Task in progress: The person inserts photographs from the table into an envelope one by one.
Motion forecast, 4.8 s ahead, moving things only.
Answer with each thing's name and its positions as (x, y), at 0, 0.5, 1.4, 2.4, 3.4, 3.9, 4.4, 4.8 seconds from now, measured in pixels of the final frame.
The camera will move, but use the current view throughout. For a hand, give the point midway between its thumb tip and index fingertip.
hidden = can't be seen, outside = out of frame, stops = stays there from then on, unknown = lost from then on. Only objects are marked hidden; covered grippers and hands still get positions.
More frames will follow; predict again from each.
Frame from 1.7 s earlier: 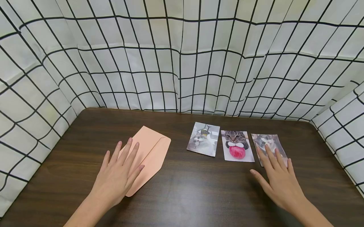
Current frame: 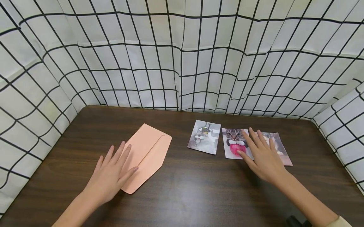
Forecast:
pink envelope: (144, 156) (144, 156) (144, 156) (144, 155) (145, 152) (147, 151) (148, 149) (150, 146)
left hand: (129, 157) (127, 157) (130, 160) (129, 159) (130, 158) (132, 157) (134, 155) (136, 153)
right hand: (232, 142) (227, 137) (217, 129) (212, 127) (213, 123) (215, 124) stops

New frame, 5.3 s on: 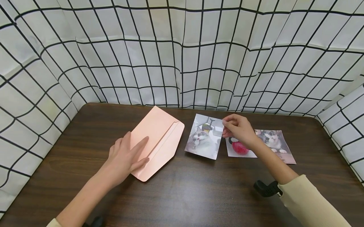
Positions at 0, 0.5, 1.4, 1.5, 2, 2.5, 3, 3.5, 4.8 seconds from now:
pink envelope: (156, 142) (160, 140) (169, 137) (170, 136) (174, 135) (176, 134) (178, 133) (181, 133) (188, 132)
pale gray and white cat photo: (205, 136) (202, 137) (195, 138) (194, 138) (191, 138) stops
left hand: (142, 148) (146, 146) (156, 143) (157, 142) (161, 141) (163, 141) (166, 139) (168, 139) (175, 140)
right hand: (215, 123) (213, 123) (205, 123) (205, 123) (202, 122) (200, 122) (199, 121) (197, 122) (195, 124)

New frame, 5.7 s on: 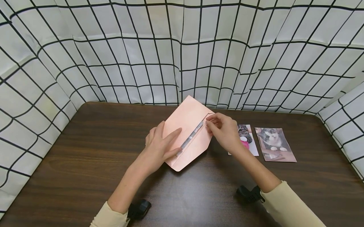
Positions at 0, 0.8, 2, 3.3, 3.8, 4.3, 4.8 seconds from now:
right hand: (199, 121) (208, 117) (220, 117) (235, 117) (238, 120) (240, 123) (241, 127)

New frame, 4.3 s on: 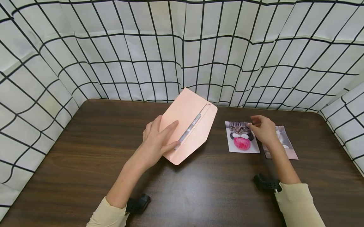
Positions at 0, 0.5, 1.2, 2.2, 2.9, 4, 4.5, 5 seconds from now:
photo of tabby cat with pink ball: (242, 137) (241, 136) (241, 137) (239, 136) (236, 134) (233, 130) stops

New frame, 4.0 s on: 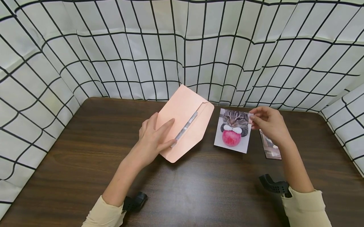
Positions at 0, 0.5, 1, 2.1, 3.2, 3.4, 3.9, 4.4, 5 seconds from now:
pink envelope: (183, 123) (183, 124) (185, 124) (189, 125) (191, 126) stops
pale gray and white cat photo: (185, 127) (186, 128) (188, 129) (192, 131) (193, 132) (193, 133) hidden hidden hidden
photo of tabby cat with pink ball: (234, 130) (234, 129) (232, 131) (224, 135) (218, 138) (217, 138) (210, 135) (208, 135) (204, 135)
left hand: (168, 131) (169, 132) (170, 133) (174, 134) stops
right hand: (243, 116) (243, 115) (242, 115) (233, 118) (227, 121) (226, 121) (224, 122) (223, 122) (220, 123)

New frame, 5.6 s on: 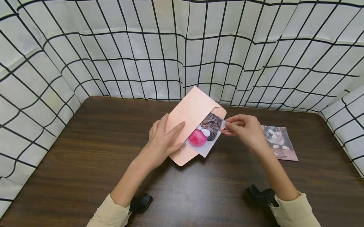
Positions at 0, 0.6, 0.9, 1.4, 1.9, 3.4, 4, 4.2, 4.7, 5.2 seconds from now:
pink envelope: (193, 125) (194, 125) (194, 126) (195, 126) (196, 126) (198, 127) stops
right hand: (218, 123) (214, 124) (213, 125) (210, 125) (208, 126) (207, 126) (209, 123) stops

